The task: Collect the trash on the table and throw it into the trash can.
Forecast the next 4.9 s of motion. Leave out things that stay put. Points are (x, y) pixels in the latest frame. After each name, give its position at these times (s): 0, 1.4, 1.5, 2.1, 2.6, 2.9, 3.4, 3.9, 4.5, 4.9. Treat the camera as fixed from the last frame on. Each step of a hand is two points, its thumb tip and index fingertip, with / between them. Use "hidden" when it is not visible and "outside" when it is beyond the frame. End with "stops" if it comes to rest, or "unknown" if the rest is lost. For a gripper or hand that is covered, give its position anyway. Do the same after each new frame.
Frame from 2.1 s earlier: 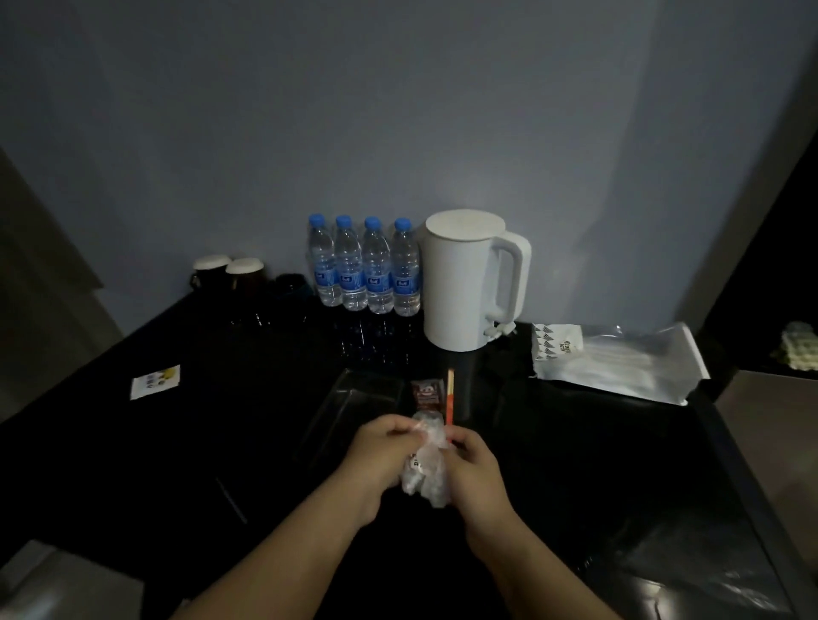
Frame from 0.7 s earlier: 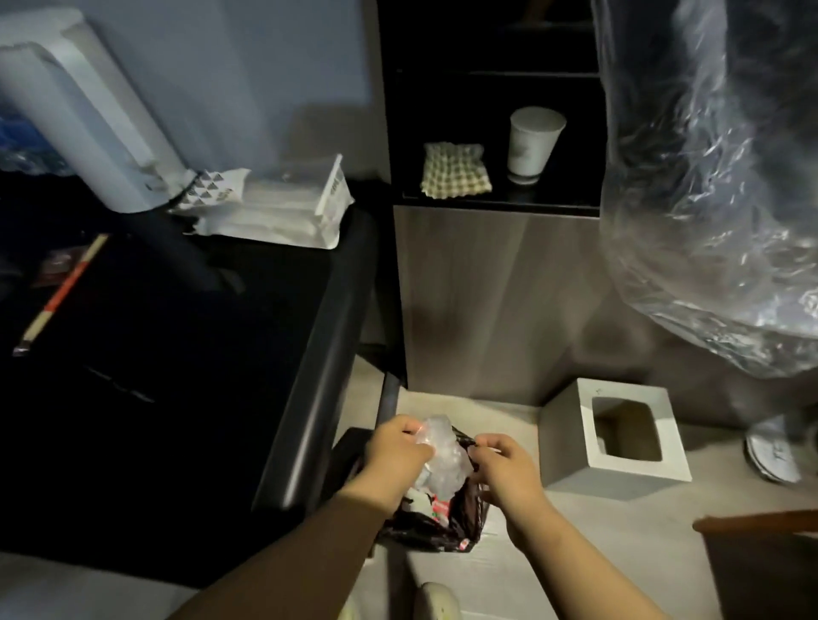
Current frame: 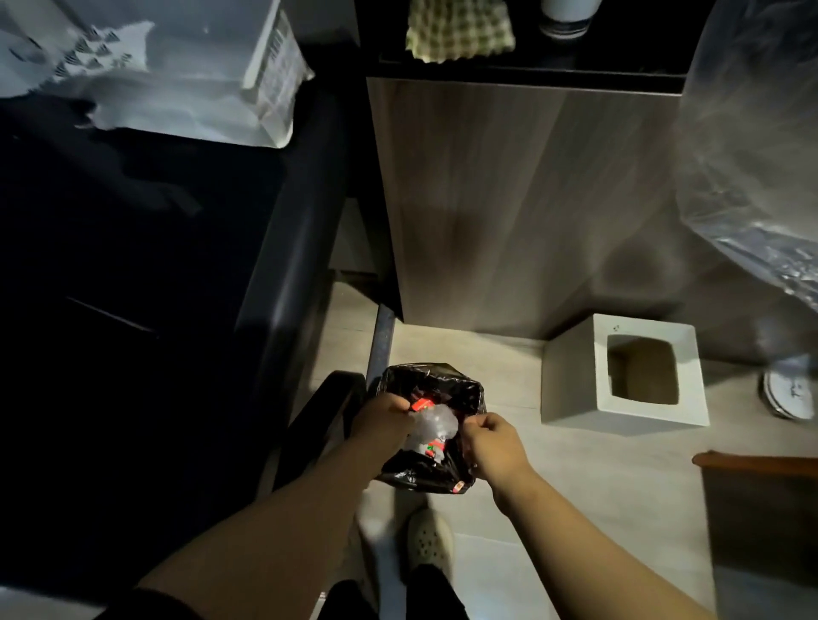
left hand: (408, 416)/(415, 411) outside outside outside outside outside outside outside outside outside
right hand: (464, 429)/(465, 432) outside outside outside outside outside outside outside outside outside

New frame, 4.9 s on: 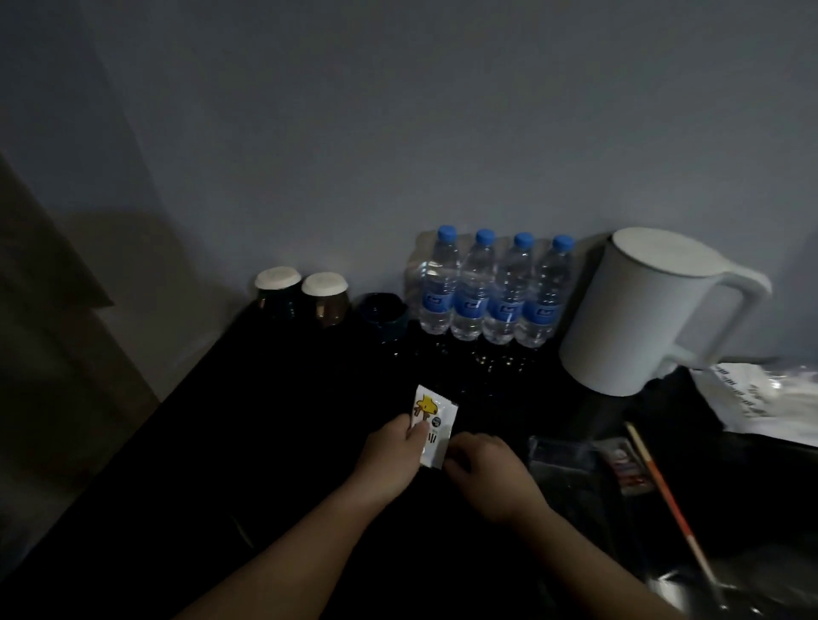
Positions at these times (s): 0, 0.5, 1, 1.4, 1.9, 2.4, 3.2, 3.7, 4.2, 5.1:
white sachet with yellow cartoon: (432, 427) (561, 432) (567, 431) (559, 420) (568, 421) (634, 411) outside outside outside outside
red-brown sauce sachet: (625, 467) (625, 467) (625, 467) (616, 449) (625, 426) (657, 428) outside outside outside outside
left hand: (424, 418)/(432, 430) (557, 429)/(564, 431) (555, 425)/(567, 420) (544, 415)/(559, 411) (558, 416)/(571, 405) (650, 406)/(656, 414) outside outside outside outside
right hand: (445, 453)/(440, 451) (639, 459)/(631, 460) (620, 462)/(601, 444) (619, 458)/(604, 441) (643, 438)/(634, 434) (666, 440)/(683, 451) outside outside outside outside

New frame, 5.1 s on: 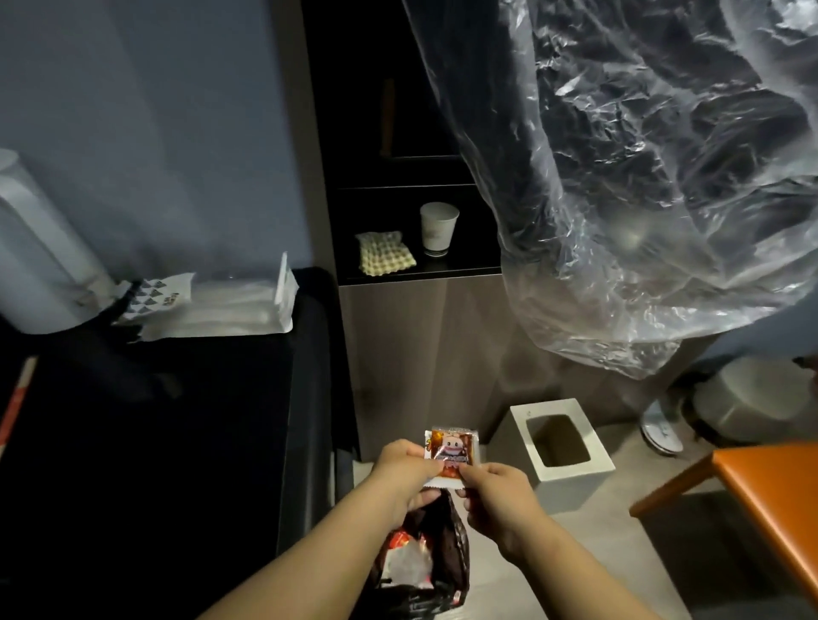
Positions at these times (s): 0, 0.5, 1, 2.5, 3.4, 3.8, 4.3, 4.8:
red-brown sauce sachet: (451, 451) (426, 491) (413, 519) stops
chopsticks in red wrapper: (14, 409) (14, 409) (14, 409) (14, 409) (14, 409) (14, 422) (20, 396) outside
left hand: (438, 458)/(431, 453) (430, 476)/(434, 464) (407, 486)/(402, 496) outside outside outside outside outside
right hand: (458, 472)/(460, 485) (458, 477)/(461, 467) (457, 489)/(455, 483) outside outside outside outside/(12, 426) outside

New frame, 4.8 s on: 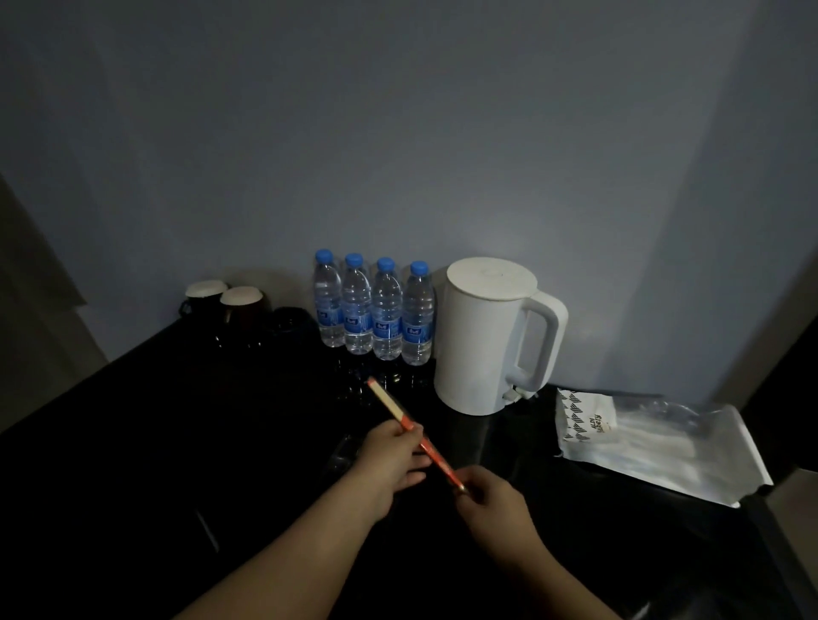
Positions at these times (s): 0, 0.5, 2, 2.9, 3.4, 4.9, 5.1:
chopsticks in red wrapper: (427, 446) (427, 445) outside outside outside hidden hidden
left hand: (420, 422)/(426, 426) (418, 422)/(422, 425) outside outside outside outside (415, 616)/(411, 572)
right hand: (458, 495)/(443, 490) (444, 480)/(440, 490) outside outside outside outside outside

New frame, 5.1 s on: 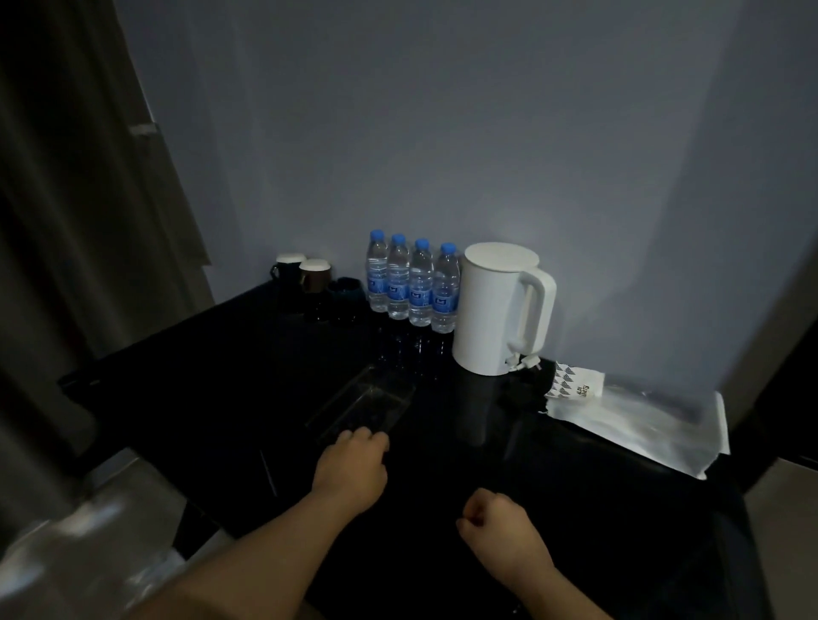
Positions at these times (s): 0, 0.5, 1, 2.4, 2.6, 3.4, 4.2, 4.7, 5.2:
clear plastic tray: (362, 408) (362, 408) (356, 407) (437, 379) (425, 371) (503, 385) (509, 390) (513, 391) (521, 392)
white and clear bakery bag: (636, 417) (636, 417) (636, 417) (612, 417) (560, 422) (506, 424) (508, 430) (506, 427) (513, 424)
left hand: (382, 455)/(388, 436) (392, 421)/(385, 392) (386, 411)/(394, 406) (434, 374)/(447, 371) (426, 368)/(439, 363) (504, 400)/(524, 400) (461, 379)/(439, 378) (451, 380)/(455, 396) (454, 383)/(459, 395)
right hand: (456, 518)/(463, 522) (487, 453)/(492, 452) (509, 430)/(511, 429) (566, 428)/(555, 403) (504, 442)/(497, 417) (567, 401)/(561, 410) (557, 412)/(579, 416) (570, 399)/(560, 410) (579, 404)/(579, 413)

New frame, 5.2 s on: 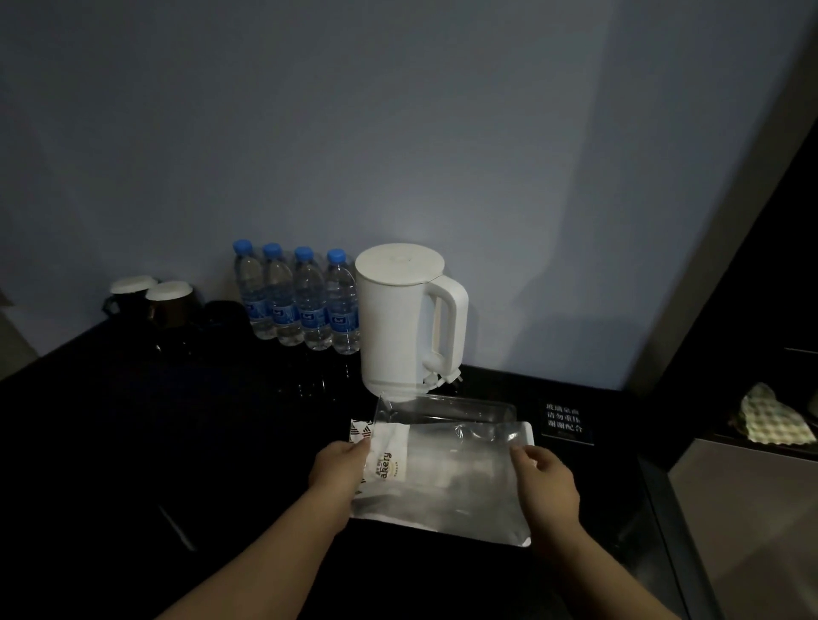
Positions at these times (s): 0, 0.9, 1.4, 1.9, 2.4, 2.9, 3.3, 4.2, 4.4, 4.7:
clear plastic tray: (446, 432) (500, 525) outside outside outside outside outside outside outside outside
white and clear bakery bag: (442, 478) (485, 566) outside outside outside outside outside outside outside outside
left hand: (365, 438)/(372, 453) (380, 529)/(389, 541) outside outside outside outside outside outside outside outside
right hand: (513, 442)/(513, 447) (603, 548)/(603, 521) outside outside outside outside outside outside outside outside

